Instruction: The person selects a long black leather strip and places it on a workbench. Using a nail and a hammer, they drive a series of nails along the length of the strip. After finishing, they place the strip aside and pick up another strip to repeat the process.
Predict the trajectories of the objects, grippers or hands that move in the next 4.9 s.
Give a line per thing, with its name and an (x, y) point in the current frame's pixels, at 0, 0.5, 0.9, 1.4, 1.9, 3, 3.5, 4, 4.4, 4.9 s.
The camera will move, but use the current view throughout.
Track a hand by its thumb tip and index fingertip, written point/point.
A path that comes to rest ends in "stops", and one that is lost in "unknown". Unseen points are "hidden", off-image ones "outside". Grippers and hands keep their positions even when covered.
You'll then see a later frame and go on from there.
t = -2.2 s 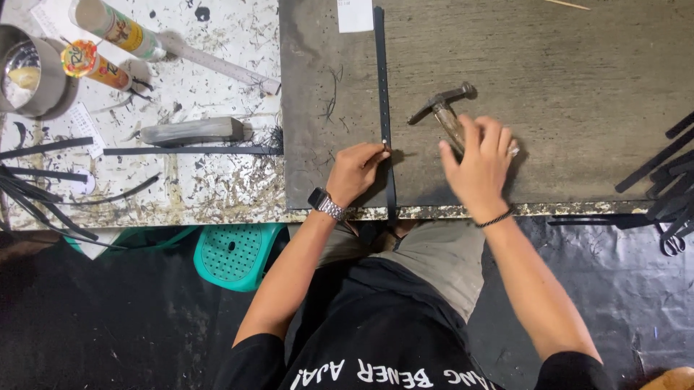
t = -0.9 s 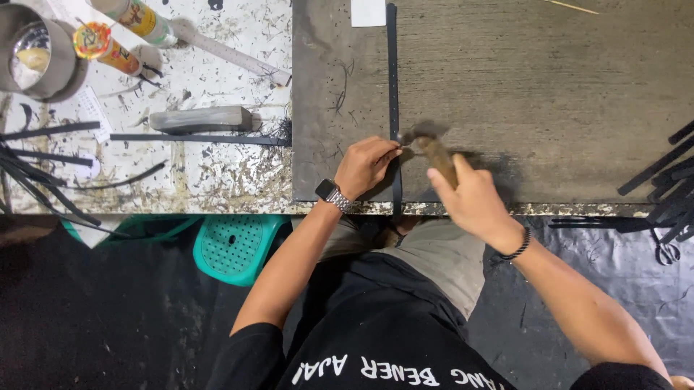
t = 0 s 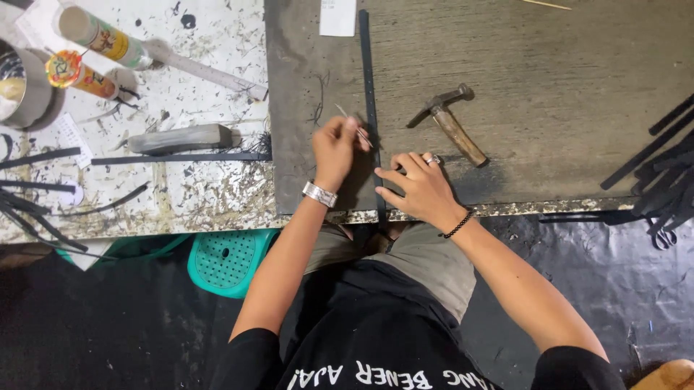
thin metal nail punch: (355, 127) (358, 145) (363, 147) (363, 148) (367, 151) (365, 145) (366, 144) (366, 144) (372, 147) (366, 143)
left hand: (351, 121)/(360, 129) (362, 144)/(364, 143) (367, 150)/(368, 149) (369, 152)/(367, 152) (371, 157)/(371, 156) (369, 149)/(372, 152) (368, 149)/(371, 153) (368, 149)/(371, 154) (373, 155)/(375, 156) (369, 150)/(372, 154)

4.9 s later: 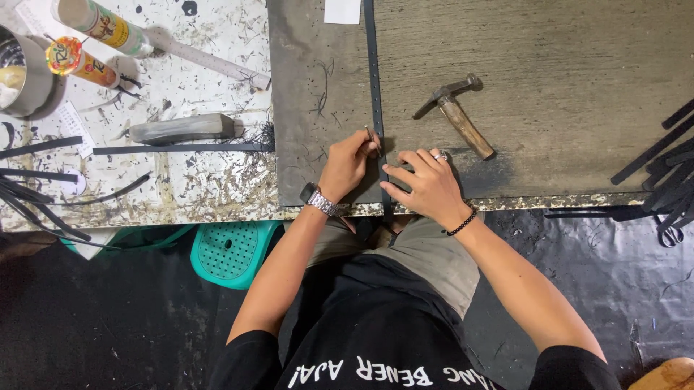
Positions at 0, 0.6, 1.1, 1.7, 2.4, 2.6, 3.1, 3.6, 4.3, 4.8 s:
wooden-handled hammer: (458, 116) (458, 116) (458, 116) (467, 109) (421, 160) (455, 139) (461, 112) stops
thin metal nail punch: (371, 135) (370, 135) (374, 135) (385, 145) (384, 147) (388, 150) (387, 149) (343, 116) (338, 135) (338, 135)
long black leather strip: (378, 122) (379, 123) (378, 122) (378, 124) (378, 124) (378, 124) (378, 122) (377, 122) (398, 133) (403, 166)
left hand: (374, 143)/(377, 146) (374, 140)/(376, 145) (376, 145)/(379, 147) (373, 153)/(387, 146) (374, 155)/(386, 150) (375, 153)/(386, 146) (386, 155)/(385, 150) (338, 107)/(344, 117) (383, 158)/(381, 167) (340, 98)/(339, 115)
right hand: (383, 179)/(388, 171) (383, 178)/(388, 170) (384, 179)/(387, 170) (453, 126)/(468, 127) (416, 183)/(433, 180) (443, 152)/(464, 157) (389, 170)/(400, 159) (382, 172)/(390, 161) (391, 176)/(399, 181) (471, 216)/(466, 209)

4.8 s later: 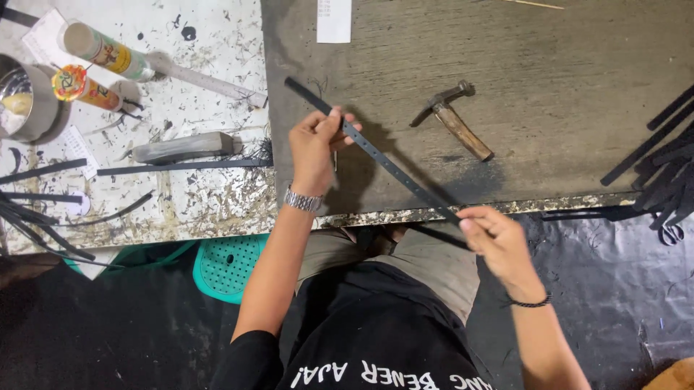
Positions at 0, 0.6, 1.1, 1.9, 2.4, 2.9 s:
long black leather strip: (399, 174) (427, 173) (408, 171) (407, 152) (470, 109) hidden
left hand: (336, 112)/(336, 129) (305, 162)/(308, 173) (262, 182)/(268, 191) (182, 208)/(192, 216) (206, 154)/(214, 168) outside
right hand: (468, 221)/(463, 214) (501, 170)/(505, 174) (504, 164)/(510, 163) (582, 105)/(598, 110) unknown

